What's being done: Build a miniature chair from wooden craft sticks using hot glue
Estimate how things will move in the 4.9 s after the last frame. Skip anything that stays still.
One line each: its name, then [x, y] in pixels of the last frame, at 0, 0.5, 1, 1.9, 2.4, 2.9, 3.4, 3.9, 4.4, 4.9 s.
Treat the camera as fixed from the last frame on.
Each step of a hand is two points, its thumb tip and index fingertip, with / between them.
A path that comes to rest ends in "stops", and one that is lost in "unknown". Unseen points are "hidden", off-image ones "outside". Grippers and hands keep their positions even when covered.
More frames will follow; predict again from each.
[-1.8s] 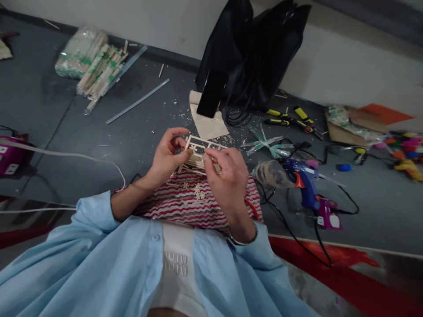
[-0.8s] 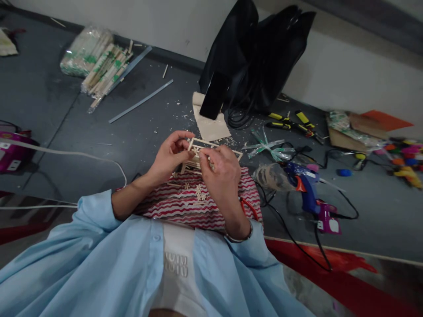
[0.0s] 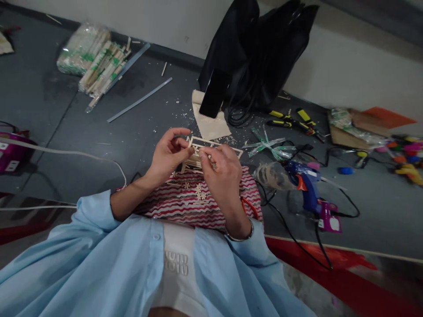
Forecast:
right hand: [204, 150]/[198, 151] [230, 175]/[227, 171] [206, 187]/[203, 187] [188, 187]/[188, 187] [206, 154]/[206, 153] stops

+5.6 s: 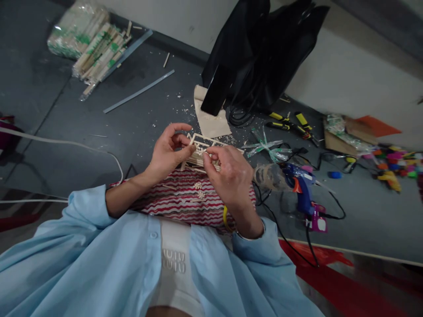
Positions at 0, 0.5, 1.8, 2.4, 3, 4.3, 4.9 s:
miniature wooden stick chair: [204, 150] [213, 155] [210, 159] [210, 159] [210, 158] [213, 155] [211, 154]
blue hot glue gun: [301, 187] [301, 187] [301, 187] [301, 187] [301, 187] [278, 190] [238, 171]
left hand: [195, 147]/[189, 130] [198, 149]/[189, 129] [196, 146]/[201, 120] stops
right hand: [207, 153]/[205, 151] [200, 180]/[197, 181] [193, 145]/[195, 129] [194, 146]/[196, 132] [213, 143]/[211, 125] [247, 195]/[239, 189] [226, 177]/[223, 183]

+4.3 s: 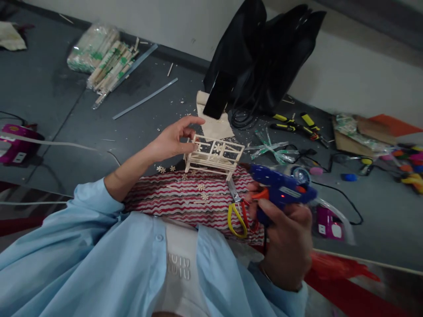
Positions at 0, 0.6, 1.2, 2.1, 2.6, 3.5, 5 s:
blue hot glue gun: [280, 189] [239, 171] stops
right hand: [249, 196]/[241, 190] [228, 177]/[226, 184] [226, 177]/[225, 175] stops

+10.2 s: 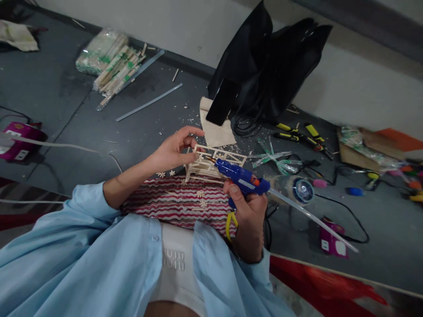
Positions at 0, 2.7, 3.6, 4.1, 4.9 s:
left hand: [199, 158]/[203, 136] [199, 157]/[202, 137] [200, 157]/[202, 137] [200, 157]/[202, 136] [194, 151]/[203, 136]

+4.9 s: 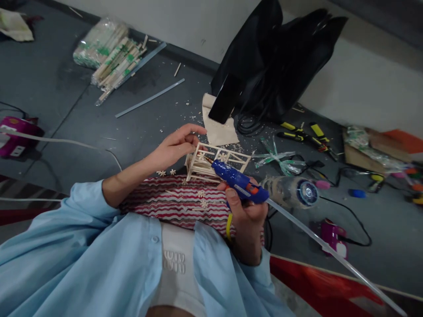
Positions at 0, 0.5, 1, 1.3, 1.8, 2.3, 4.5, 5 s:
blue hot glue gun: [241, 184] [232, 183] [233, 183] [233, 183] [233, 183] [234, 183] [261, 187] hidden
right hand: [225, 186]/[226, 183] [217, 187]/[222, 177] [217, 186]/[221, 177] [216, 187]/[222, 177] [217, 187]/[221, 176] [217, 187]/[224, 176] [247, 191]/[237, 190] unknown

